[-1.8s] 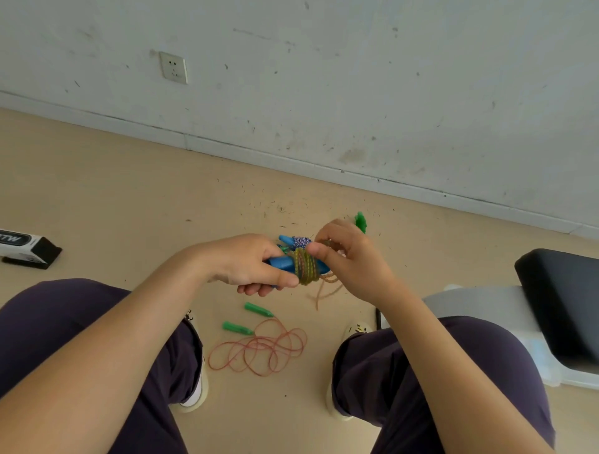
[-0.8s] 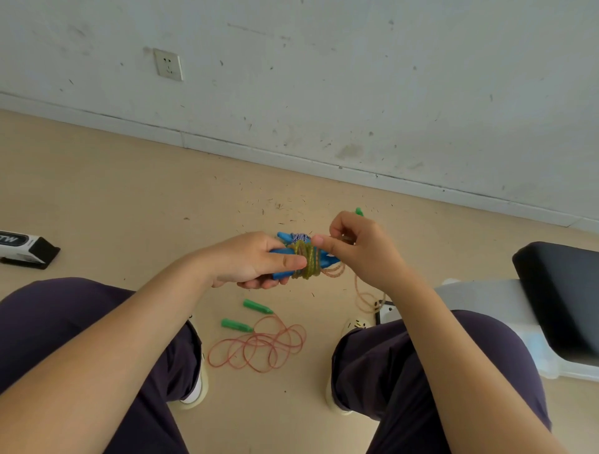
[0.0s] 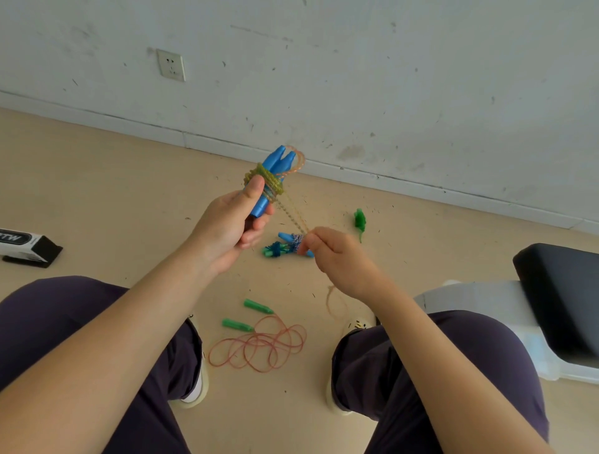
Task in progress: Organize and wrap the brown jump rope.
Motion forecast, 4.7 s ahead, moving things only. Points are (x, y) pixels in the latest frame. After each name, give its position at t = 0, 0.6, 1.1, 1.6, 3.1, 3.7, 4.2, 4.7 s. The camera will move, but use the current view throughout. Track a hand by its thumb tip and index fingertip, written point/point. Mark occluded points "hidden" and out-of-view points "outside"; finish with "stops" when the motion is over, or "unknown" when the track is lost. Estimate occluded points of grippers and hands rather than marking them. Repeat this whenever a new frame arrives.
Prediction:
brown jump rope with blue handles: (267, 180) (290, 224) (307, 267) (299, 269) (292, 259) (300, 260) (289, 231) (252, 200)
left hand: (261, 175)/(270, 211) (289, 222)/(272, 244) (310, 273)/(284, 283) (321, 272)/(319, 266) (301, 278)/(301, 262) (321, 262)/(320, 260) (302, 219)/(307, 213) (268, 193)/(261, 190)
right hand: (308, 236)/(300, 255) (312, 227)/(313, 241) (303, 239)/(312, 251) (297, 243)/(303, 253) (314, 231)/(312, 240) (310, 226)/(311, 234) (319, 211)/(308, 230) (323, 232)/(310, 245)

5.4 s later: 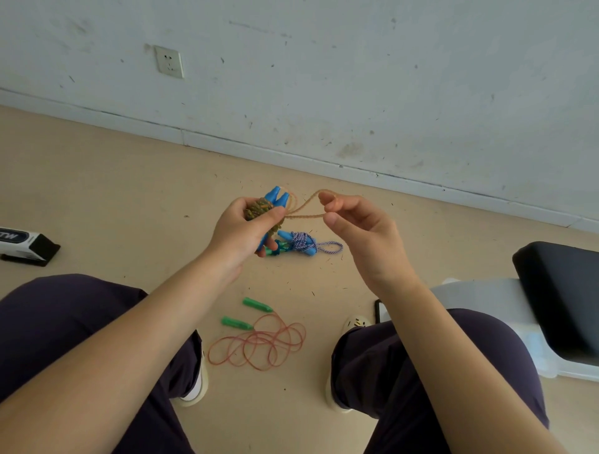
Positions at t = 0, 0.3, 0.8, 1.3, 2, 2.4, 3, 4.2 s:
brown jump rope with blue handles: (263, 211) (267, 214) (275, 221) (279, 223) (287, 229) (288, 231) (280, 239) (271, 257)
left hand: (281, 206)/(269, 205) (285, 209)/(273, 208) (299, 223)/(286, 214) (303, 230)/(292, 216) (308, 232)/(300, 224) (307, 233)/(304, 226) (301, 238)/(289, 232) (280, 249)/(271, 247)
right hand: (324, 219)/(327, 212) (333, 210)/(329, 205) (325, 224)/(325, 217) (321, 222)/(324, 214) (319, 222)/(333, 217) (317, 226)/(306, 223) (336, 216)/(344, 222) (310, 242)/(315, 246)

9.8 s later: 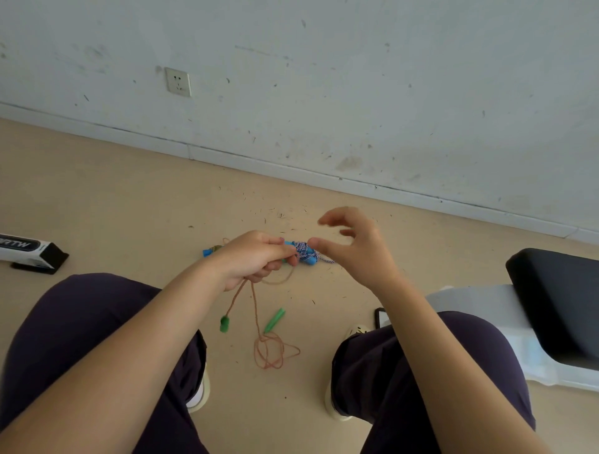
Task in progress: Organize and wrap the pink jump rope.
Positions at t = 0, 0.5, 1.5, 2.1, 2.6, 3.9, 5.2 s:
pink jump rope with green handles: (258, 314) (262, 307) (287, 304) (255, 297) (273, 302) (280, 276) (290, 273)
left hand: (294, 246)/(293, 264) (288, 247)/(287, 272) (279, 248)/(276, 265) (289, 249)/(282, 267) (301, 244)/(301, 261) (282, 253)/(289, 252) (294, 243)/(285, 235)
right hand: (309, 241)/(321, 224) (326, 230)/(330, 233) (333, 230)/(342, 234) (323, 232)/(326, 235) (297, 255)/(309, 247) (324, 231)/(319, 235) (300, 243)/(313, 234)

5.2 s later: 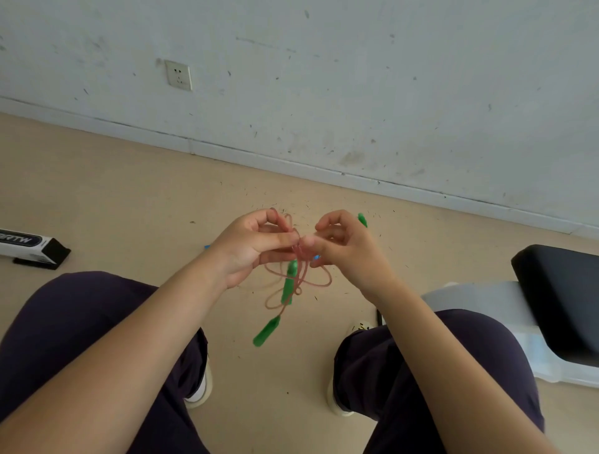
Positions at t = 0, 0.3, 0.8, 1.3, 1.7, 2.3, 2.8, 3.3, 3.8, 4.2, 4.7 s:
pink jump rope with green handles: (293, 270) (293, 279) (294, 261) (295, 265) (318, 297) (329, 282) (302, 309) (277, 291) (277, 307) (287, 281) (296, 298)
left hand: (297, 240)/(288, 231) (298, 238)/(293, 229) (290, 241)/(288, 215) (288, 240)/(291, 240) (310, 255)/(319, 251) (280, 222)/(272, 241) (239, 184)/(246, 207) (284, 232)/(280, 245) (295, 241)/(303, 252) (268, 218)/(275, 236) (311, 287)/(314, 284)
right hand: (303, 239)/(316, 231) (307, 240)/(310, 243) (333, 221)/(330, 230) (356, 209)/(349, 213) (320, 233)/(315, 242) (342, 222)/(337, 224) (340, 240)/(333, 233) (368, 217)/(356, 209) (300, 256)/(302, 249) (318, 237)/(318, 241) (326, 225)/(318, 230)

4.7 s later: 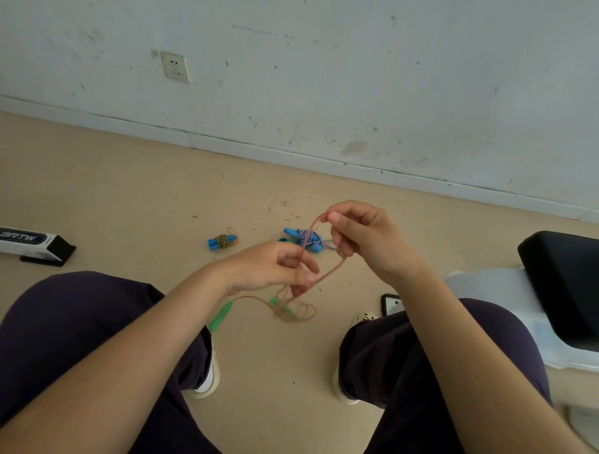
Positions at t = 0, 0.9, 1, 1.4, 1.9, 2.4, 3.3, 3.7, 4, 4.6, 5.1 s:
pink jump rope with green handles: (299, 290) (278, 305) (277, 296) (237, 290) (264, 251) (335, 297) (310, 296) (285, 293) (304, 303) (309, 295) (302, 312)
left hand: (314, 278)/(317, 275) (302, 248)/(307, 265) (290, 246)/(293, 261) (292, 241)/(295, 256) (265, 221)/(262, 239) (306, 244)/(303, 265) (279, 232)/(278, 253) (276, 230)/(279, 246) (297, 242)/(302, 258) (292, 243)/(292, 258) (301, 249)/(306, 265)
right hand: (328, 216)/(320, 221) (304, 254)/(303, 241) (318, 240)/(317, 238) (306, 252)/(311, 231) (342, 211)/(347, 214) (292, 258)/(294, 248) (325, 231)/(327, 231) (338, 212)/(339, 216) (301, 246)/(301, 240) (322, 225)/(324, 225) (303, 249)/(305, 251)

